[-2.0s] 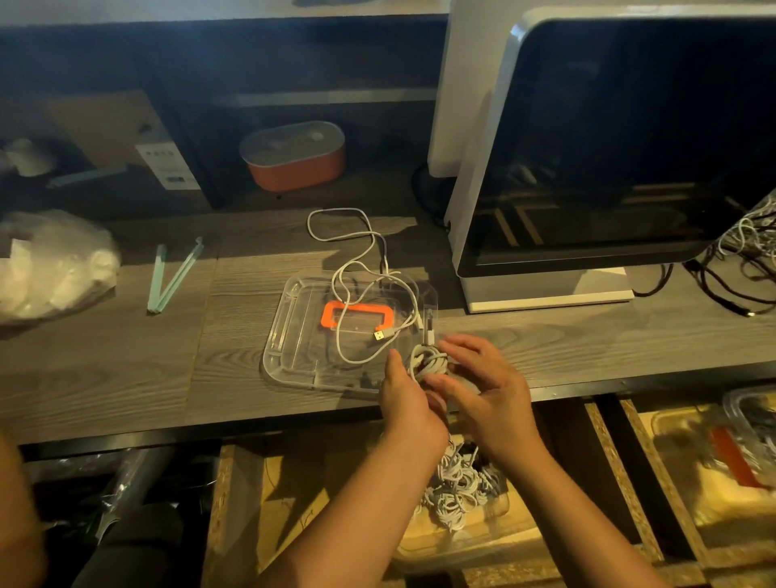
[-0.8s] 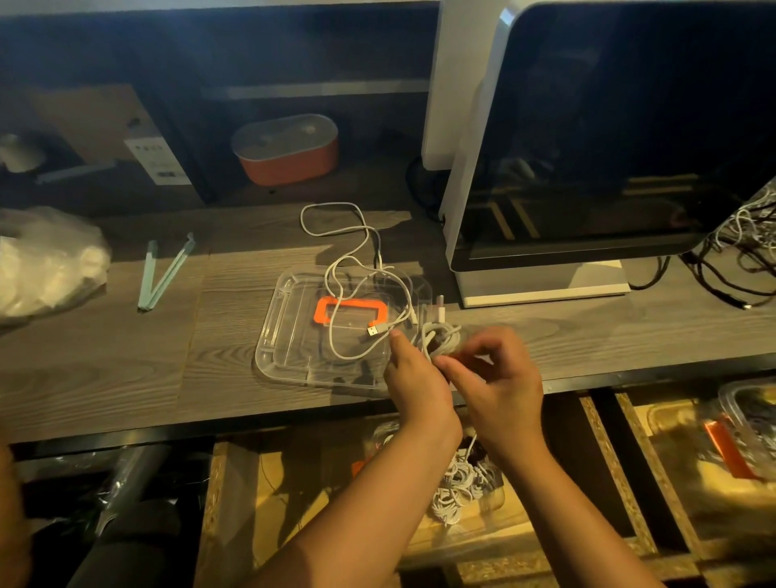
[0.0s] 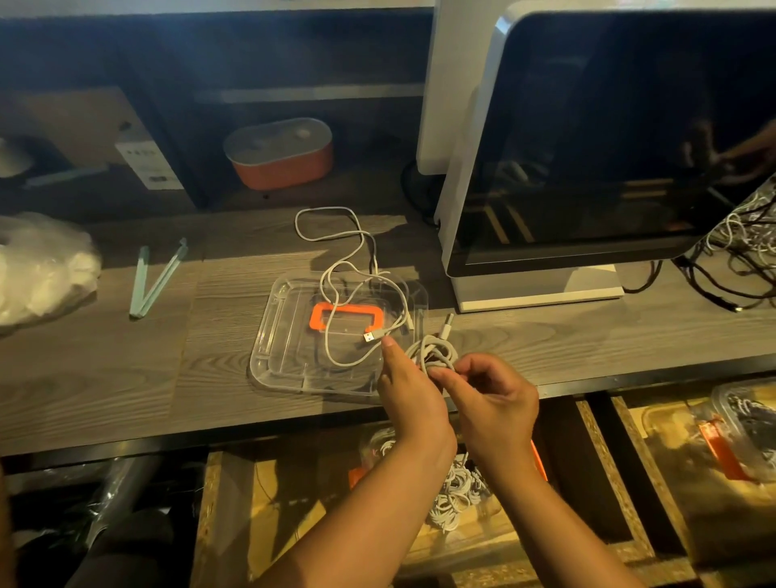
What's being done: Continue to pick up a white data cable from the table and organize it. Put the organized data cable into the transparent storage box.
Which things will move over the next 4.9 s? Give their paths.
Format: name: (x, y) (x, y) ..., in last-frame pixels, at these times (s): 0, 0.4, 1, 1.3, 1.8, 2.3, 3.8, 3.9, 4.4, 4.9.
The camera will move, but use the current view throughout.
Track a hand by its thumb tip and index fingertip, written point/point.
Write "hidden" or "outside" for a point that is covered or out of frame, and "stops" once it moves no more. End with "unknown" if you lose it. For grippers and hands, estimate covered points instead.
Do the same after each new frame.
white data cable: (434, 353) (427, 354) (445, 448) (444, 457) (436, 454) hidden hidden hidden hidden hidden
white data cable: (353, 281) (353, 281) (353, 281) (353, 281) (353, 281) (370, 304) (420, 295) (419, 296) (435, 335) (442, 309)
left hand: (387, 336)/(410, 347) (383, 339)/(407, 347) (428, 406)/(438, 428) (432, 438)/(437, 448) (382, 359)/(377, 330) (384, 381)/(391, 373) (384, 300)/(383, 300) (363, 307)/(364, 303) (439, 325)/(439, 322) (370, 296)/(376, 292)
right hand: (432, 368)/(443, 371) (428, 369)/(436, 369) (451, 446)/(460, 418) (468, 453)/(465, 453) (450, 394)/(451, 387) (419, 358)/(409, 390) (544, 297)/(535, 288) (554, 298)/(546, 287) (455, 340)/(451, 281) (514, 292)/(507, 272)

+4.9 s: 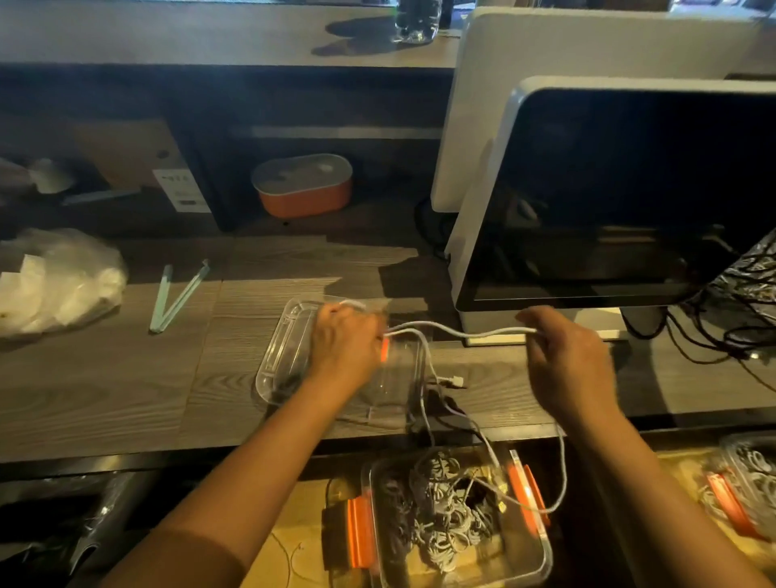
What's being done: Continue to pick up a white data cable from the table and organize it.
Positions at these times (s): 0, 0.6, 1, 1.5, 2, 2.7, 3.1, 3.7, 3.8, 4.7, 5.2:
white data cable: (451, 342) (453, 349) (460, 325) (464, 317) (483, 350) (510, 324) (483, 381) (462, 389) (470, 404) (457, 405) (455, 372)
left hand: (382, 325)/(388, 321) (427, 322)/(427, 330) (346, 310)/(348, 313) (442, 333)/(436, 339) (374, 332)/(377, 337) (360, 334)/(366, 339) (369, 358)/(372, 368) (380, 288)/(399, 317) (357, 279)/(376, 326) (428, 399)/(401, 396) (427, 380)/(452, 354)
right hand: (521, 330)/(516, 310) (462, 380)/(480, 301) (565, 345)/(564, 340) (483, 327)/(486, 271) (545, 348)/(543, 306) (539, 368)/(543, 341) (482, 376)/(512, 278) (429, 373)/(425, 416) (399, 399)/(410, 441) (446, 392)/(448, 411) (471, 350)/(464, 369)

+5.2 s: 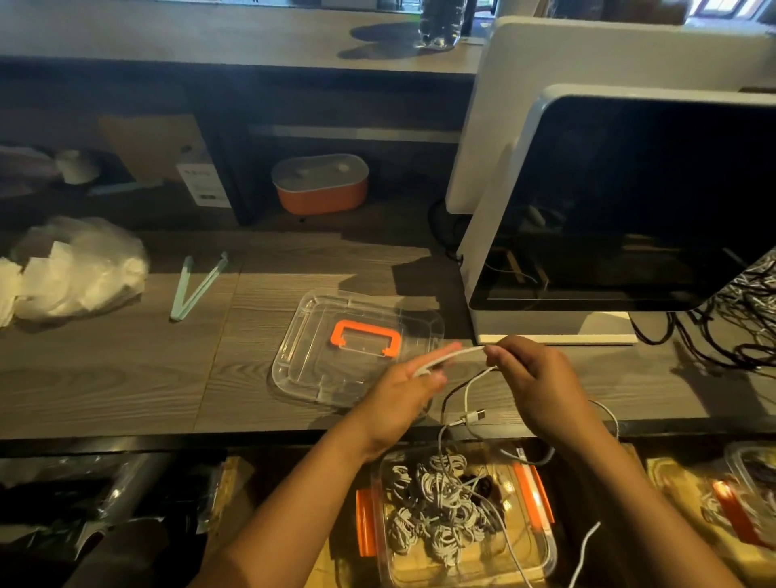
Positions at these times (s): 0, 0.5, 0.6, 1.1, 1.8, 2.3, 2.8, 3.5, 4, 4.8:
white data cable: (470, 364) (476, 391) (438, 403) (458, 362) (507, 420) (447, 382) (433, 361) (437, 361) (453, 350) (423, 406)
left hand: (442, 372)/(467, 348) (438, 311)/(448, 313) (424, 309)/(424, 315) (418, 373)/(418, 371) (445, 302)/(447, 302) (453, 387)/(418, 334) (434, 362)/(448, 334) (404, 308)/(398, 293) (438, 366)/(461, 346) (401, 327)/(417, 311)
right hand: (485, 344)/(478, 362) (411, 402)/(402, 395) (421, 401)/(413, 409) (483, 341)/(477, 345) (408, 398)/(405, 410) (463, 376)/(461, 383) (461, 361)/(455, 380) (451, 361)/(445, 365) (483, 334)/(482, 340) (433, 409)/(426, 419)

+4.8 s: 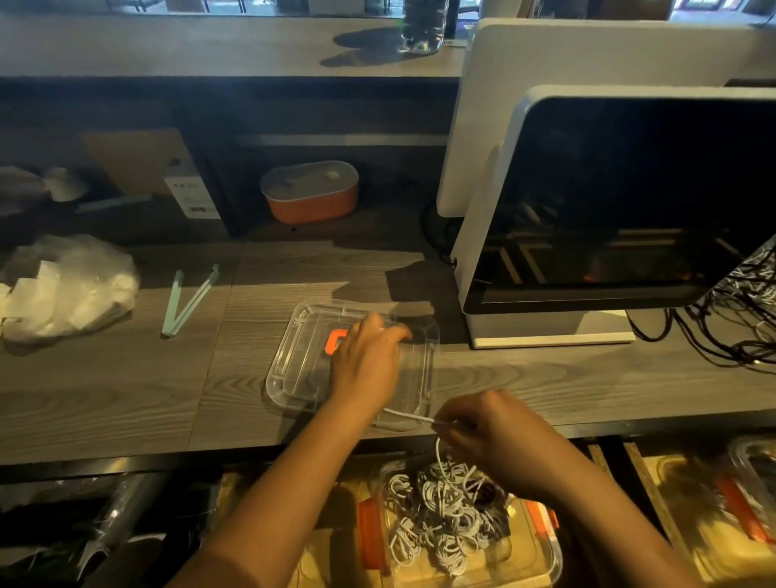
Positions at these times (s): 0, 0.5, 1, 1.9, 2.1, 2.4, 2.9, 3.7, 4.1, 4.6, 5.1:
white data cable: (418, 416) (435, 385) (436, 341) (448, 379) (440, 353) (416, 356) (408, 380) (432, 349) (432, 352) (439, 405) (449, 380)
left hand: (395, 335)/(410, 318) (430, 408)/(419, 366) (445, 308)/(454, 280) (453, 396)/(453, 349) (447, 357)/(460, 319) (409, 306)/(431, 294) (408, 319)/(387, 297) (446, 321)/(458, 290) (457, 334)/(459, 321) (474, 361)/(482, 381) (446, 351)/(448, 376)
right hand: (429, 419)/(422, 430) (484, 353)/(475, 360) (429, 373)/(424, 404) (479, 342)/(485, 342) (474, 334)/(481, 352) (412, 367)/(402, 392) (429, 387)/(429, 393) (424, 380)/(413, 398) (417, 399)/(416, 415) (430, 413)/(428, 390) (444, 377)/(438, 380)

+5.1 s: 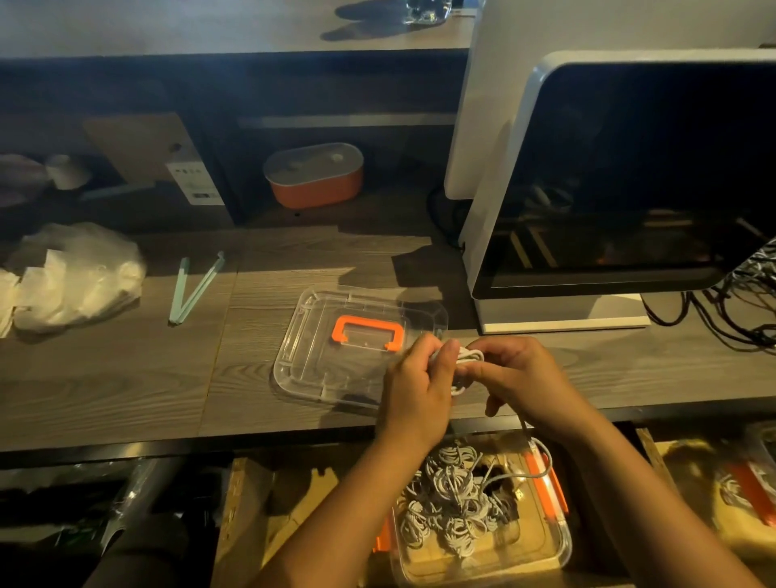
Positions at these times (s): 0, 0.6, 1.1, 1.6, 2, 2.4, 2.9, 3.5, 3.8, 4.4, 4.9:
white data cable: (458, 366) (453, 374) (446, 330) (409, 322) (436, 370) (476, 402) (430, 353) (433, 368) (458, 392) (440, 360) (428, 379)
left hand: (455, 337)/(457, 362) (437, 339)/(446, 373) (397, 284)/(435, 318) (375, 302)/(412, 315) (418, 314)/(424, 359) (470, 338)/(486, 377) (390, 321)/(426, 334) (424, 317)/(422, 356) (457, 332)/(454, 377) (398, 319)/(431, 347) (417, 338)/(418, 381)
right hand: (453, 363)/(447, 367) (451, 376)/(451, 382) (428, 364)/(421, 386) (419, 393)/(408, 394) (428, 385)/(430, 392) (466, 367)/(468, 373) (428, 359)/(412, 353) (432, 373)/(433, 375) (456, 369)/(461, 369) (416, 388)/(397, 401) (419, 394)/(422, 400)

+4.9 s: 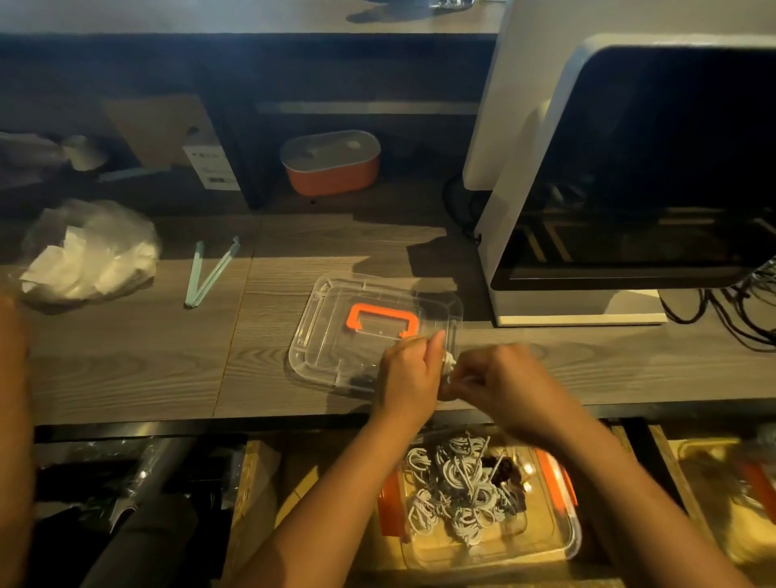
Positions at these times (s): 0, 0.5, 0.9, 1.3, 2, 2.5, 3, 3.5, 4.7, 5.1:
white data cable: (447, 367) (463, 389) (468, 369) (452, 376) (449, 359) (458, 362) (457, 360) (459, 354) (436, 328) (488, 375)
left hand: (437, 327)/(437, 369) (461, 331)/(457, 377) (453, 328)/(486, 360) (463, 353)/(483, 366) (442, 337)/(481, 344) (418, 311)/(459, 330) (419, 307)/(451, 330) (442, 306)/(467, 322) (430, 309)/(429, 300) (496, 355)/(499, 344)
right hand: (439, 381)/(441, 388) (474, 374)/(472, 373) (483, 346)/(484, 353) (484, 391)/(467, 375) (472, 362)/(485, 354) (471, 361)/(472, 345) (464, 365)/(466, 329) (466, 359)/(464, 347) (455, 365)/(445, 374) (491, 320)/(482, 331)

